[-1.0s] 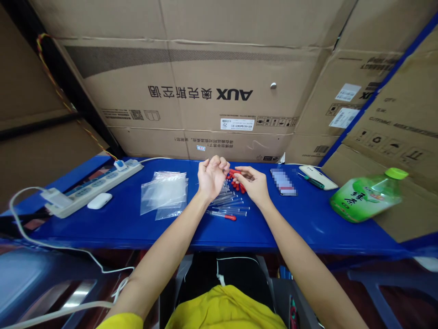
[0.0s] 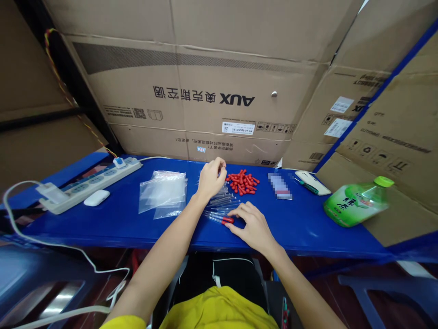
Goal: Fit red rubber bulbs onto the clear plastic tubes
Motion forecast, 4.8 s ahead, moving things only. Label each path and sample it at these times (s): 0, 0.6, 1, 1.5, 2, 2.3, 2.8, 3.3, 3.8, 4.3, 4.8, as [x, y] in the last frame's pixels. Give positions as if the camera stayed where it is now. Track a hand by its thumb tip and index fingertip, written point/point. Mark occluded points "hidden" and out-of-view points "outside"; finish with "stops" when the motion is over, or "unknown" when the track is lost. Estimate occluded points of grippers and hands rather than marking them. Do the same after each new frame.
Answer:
clear plastic tube: hidden hidden hidden [237, 192] [227, 169] [232, 169] [228, 170] [228, 171] [229, 173] stops
red rubber bulb: hidden hidden hidden hidden hidden hidden [245, 184] [248, 181] [249, 181] [244, 172] [241, 172]
left hand: [223, 169]/[226, 169] [231, 174]/[233, 175] [230, 174]/[233, 174] [225, 164]/[227, 167] [219, 158]/[225, 163] [230, 168]/[230, 164] [231, 173]/[231, 172] [231, 173]/[232, 173] [233, 175]/[232, 175] [235, 176]/[237, 174] [237, 177]/[238, 175]
right hand: [227, 223]/[229, 219] [230, 215]/[228, 218] [240, 215]/[237, 216] [246, 197]/[245, 198] [234, 174]/[234, 174] [242, 170]/[242, 170] [241, 186]/[243, 183] [248, 184]/[249, 185] [250, 187]/[251, 187] [246, 174]/[247, 173] [243, 173]/[243, 173]

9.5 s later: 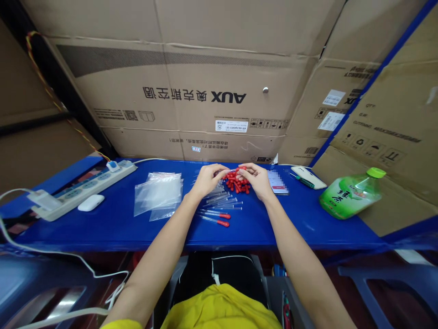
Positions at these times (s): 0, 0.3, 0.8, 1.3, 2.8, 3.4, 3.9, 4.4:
red rubber bulb: [241, 168] [239, 170] [238, 171] [238, 170] [239, 168] [237, 167] [231, 170] [231, 170]
left hand: [229, 171]/[230, 172] [227, 169]/[228, 170] [227, 169]/[228, 172] [228, 169]/[228, 171] [208, 153]/[229, 161] [209, 153]/[221, 165] [201, 152]/[214, 168] [204, 154]/[214, 168]

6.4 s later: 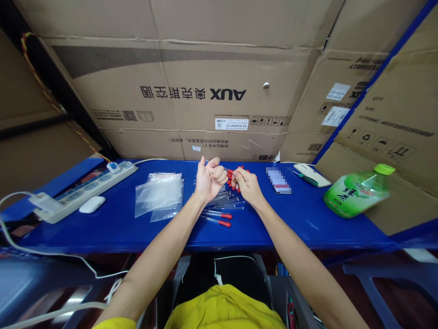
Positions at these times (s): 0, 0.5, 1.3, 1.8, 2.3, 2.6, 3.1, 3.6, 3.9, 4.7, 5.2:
clear plastic tube: [220, 170] [220, 170] [221, 170] [221, 169] [222, 168] [223, 167] [223, 192] [210, 217] stops
red rubber bulb: [231, 172] [231, 172] [231, 172] [232, 171] [235, 171] [235, 170] [239, 192] [224, 219] stops
left hand: [206, 157]/[212, 168] [206, 156]/[213, 169] [207, 157]/[214, 169] [206, 157]/[213, 169] [210, 155]/[221, 164] [214, 156]/[219, 165] [207, 157]/[211, 164] [222, 164]/[222, 170] [223, 165]/[223, 171] [233, 174]/[233, 178] [232, 172]/[232, 178]
right hand: [235, 172]/[233, 182] [235, 172]/[233, 183] [235, 173]/[233, 183] [236, 172]/[232, 179] [237, 171]/[234, 177] [234, 174]/[234, 170] [236, 194]/[235, 194] [223, 223]/[221, 218] [223, 221]/[223, 216] [229, 210]/[228, 214] [229, 207]/[226, 205]

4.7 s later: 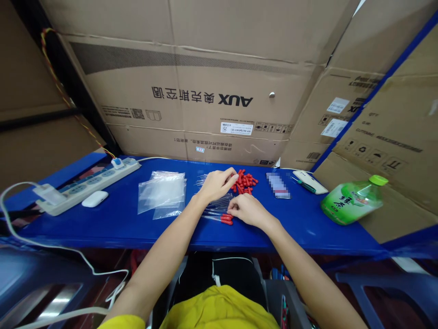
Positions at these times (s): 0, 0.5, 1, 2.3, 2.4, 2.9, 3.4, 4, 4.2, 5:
clear plastic tube: hidden hidden hidden [230, 168] [222, 166] [218, 164] [223, 167] stops
red rubber bulb: hidden hidden hidden hidden [241, 179] [244, 183] [234, 172] stops
left hand: [237, 177]/[237, 181] [236, 175]/[235, 180] [230, 169]/[231, 175] [215, 157]/[230, 166] [212, 156]/[226, 164] [200, 156]/[216, 162] [210, 156]/[221, 168] [220, 159]/[218, 170] [221, 159]/[218, 171] [216, 156]/[218, 171]
right hand: [230, 211]/[230, 215] [231, 208]/[227, 206] [228, 207]/[225, 201] [239, 172]/[238, 172] [239, 180]/[240, 176] [243, 187]/[243, 186] [234, 173]/[236, 174] [236, 173]/[238, 174] stops

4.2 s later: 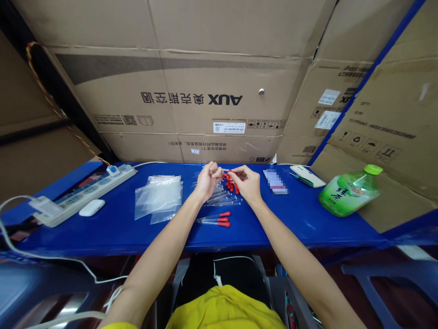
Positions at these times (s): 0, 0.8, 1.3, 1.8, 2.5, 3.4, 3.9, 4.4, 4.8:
left hand: [214, 160]/[212, 172] [209, 157]/[212, 172] [211, 160]/[210, 174] [207, 158]/[210, 172] [200, 159]/[212, 169] stops

